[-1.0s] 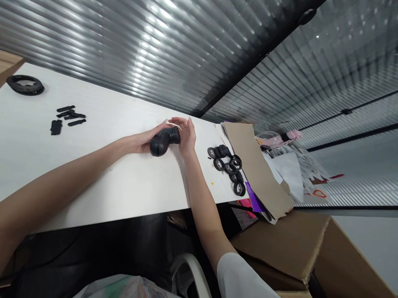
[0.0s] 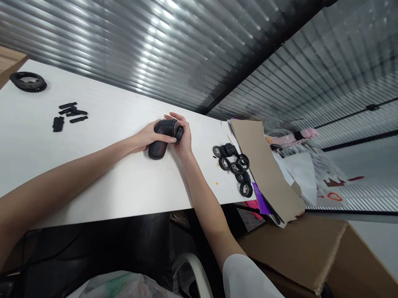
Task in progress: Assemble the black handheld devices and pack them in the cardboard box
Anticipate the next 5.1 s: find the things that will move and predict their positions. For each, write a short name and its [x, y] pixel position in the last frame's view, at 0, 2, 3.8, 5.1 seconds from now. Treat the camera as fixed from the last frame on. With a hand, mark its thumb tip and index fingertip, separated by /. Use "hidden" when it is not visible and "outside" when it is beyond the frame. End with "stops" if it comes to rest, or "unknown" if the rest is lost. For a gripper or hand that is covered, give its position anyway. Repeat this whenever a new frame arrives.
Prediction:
black handheld device body: [162, 136] [159, 131] [160, 140] [153, 137]
black plastic ring: [179, 133] [172, 126] [176, 135] [168, 132]
left hand: [177, 141]/[172, 127] [175, 126]/[161, 120] [174, 125]/[172, 136] [165, 122]/[165, 129]
right hand: [179, 117]/[170, 114] [177, 115]/[165, 126] [177, 127]/[164, 127] [170, 124]/[161, 114]

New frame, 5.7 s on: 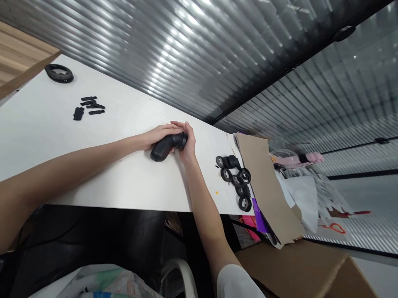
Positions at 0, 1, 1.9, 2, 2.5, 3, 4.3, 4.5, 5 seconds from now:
black handheld device body: [166, 146] [166, 147] [164, 145] [163, 145] [160, 143] [162, 137] [161, 135] [165, 129] [163, 126]
black plastic ring: [183, 141] [182, 142] [179, 141] [179, 141] [176, 140] [176, 130] [177, 127] [184, 124] [183, 122]
left hand: [182, 130]/[182, 132] [181, 128]/[172, 125] [176, 128]/[175, 132] [176, 128]/[175, 131] [174, 126]/[172, 134] [172, 119]/[169, 119] [166, 106]/[172, 129] [162, 107]/[174, 126] [160, 111]/[172, 132]
right hand: [185, 120]/[171, 123] [178, 128]/[169, 129] [178, 127]/[175, 133] [179, 126]/[175, 133] [178, 124]/[171, 134] [182, 118]/[174, 126] [172, 125]/[172, 120] [182, 120]/[178, 117] [184, 122]/[180, 116]

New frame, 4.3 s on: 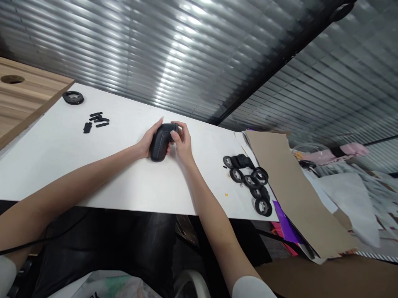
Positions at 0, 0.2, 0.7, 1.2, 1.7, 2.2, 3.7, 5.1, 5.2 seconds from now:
black handheld device body: [162, 140] [166, 134] [165, 132] stops
black plastic ring: [176, 131] [183, 128] [183, 126] [182, 126] [182, 126] [182, 126] [183, 128] [177, 123] [176, 123]
left hand: [164, 113]/[173, 134] [162, 115]/[175, 131] [161, 119]/[173, 137] [161, 119]/[172, 136] [161, 120]/[173, 136] [162, 119]/[172, 136] [163, 120]/[172, 138] [155, 113]/[178, 125] [155, 113]/[177, 124]
right hand: [171, 129]/[172, 125] [180, 124]/[178, 122] [182, 126]/[180, 121] [182, 126]/[180, 120] [182, 127]/[180, 120] [181, 126]/[179, 124] [184, 124]/[177, 129] [161, 132]/[163, 128] [160, 132]/[162, 132]

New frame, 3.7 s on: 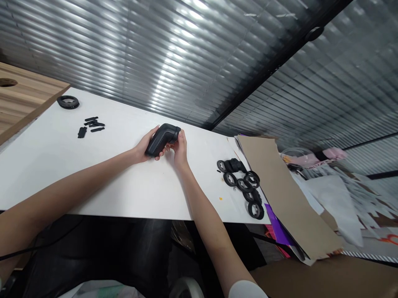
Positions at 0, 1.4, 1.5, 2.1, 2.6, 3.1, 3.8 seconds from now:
black plastic ring: [178, 133] [172, 127] [171, 128] [171, 128] [167, 126] [164, 124] [164, 123]
left hand: [158, 125]/[167, 143] [151, 118]/[173, 130] [151, 118]/[172, 129] [152, 117]/[173, 131] [148, 117]/[171, 129] stops
right hand: [179, 129]/[172, 134] [156, 137]/[158, 133] [155, 137]/[157, 136] [154, 138]/[156, 134] [153, 139]/[156, 134] [155, 138]/[159, 132] [157, 137]/[159, 133]

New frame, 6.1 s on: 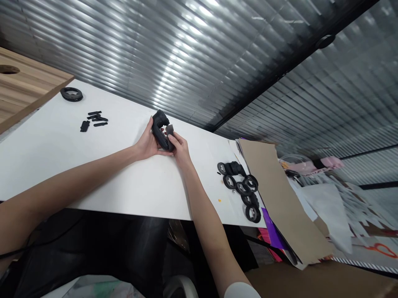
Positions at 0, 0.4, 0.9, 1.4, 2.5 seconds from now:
black handheld device body: [160, 128] [161, 128] [164, 132] [164, 134] [171, 144]
black device cover shell: [168, 138] [164, 138] [165, 138] [165, 138] [175, 145]
black plastic ring: [163, 117] [165, 117] [170, 120] [171, 122] hidden
left hand: [151, 115]/[167, 129] [152, 115]/[171, 129] [157, 117]/[175, 129] [158, 117]/[176, 129] [175, 159]/[177, 142]
right hand: [167, 133]/[164, 132] [164, 136]/[162, 135] [166, 133]/[164, 134] [165, 133]/[166, 132] [184, 140]/[170, 129]

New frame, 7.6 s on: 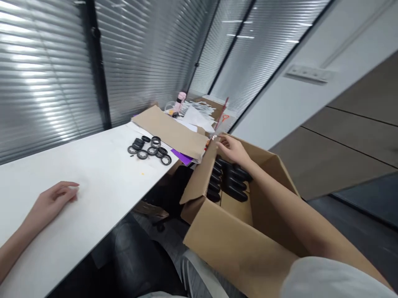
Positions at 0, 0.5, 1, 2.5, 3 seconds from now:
black plastic ring: [146, 138] [145, 138] [133, 129] outside outside
right hand: [215, 144]/[214, 139] [146, 145]/[145, 144] [130, 130]/[136, 133] [18, 203]/[12, 188] [21, 206]/[16, 182]

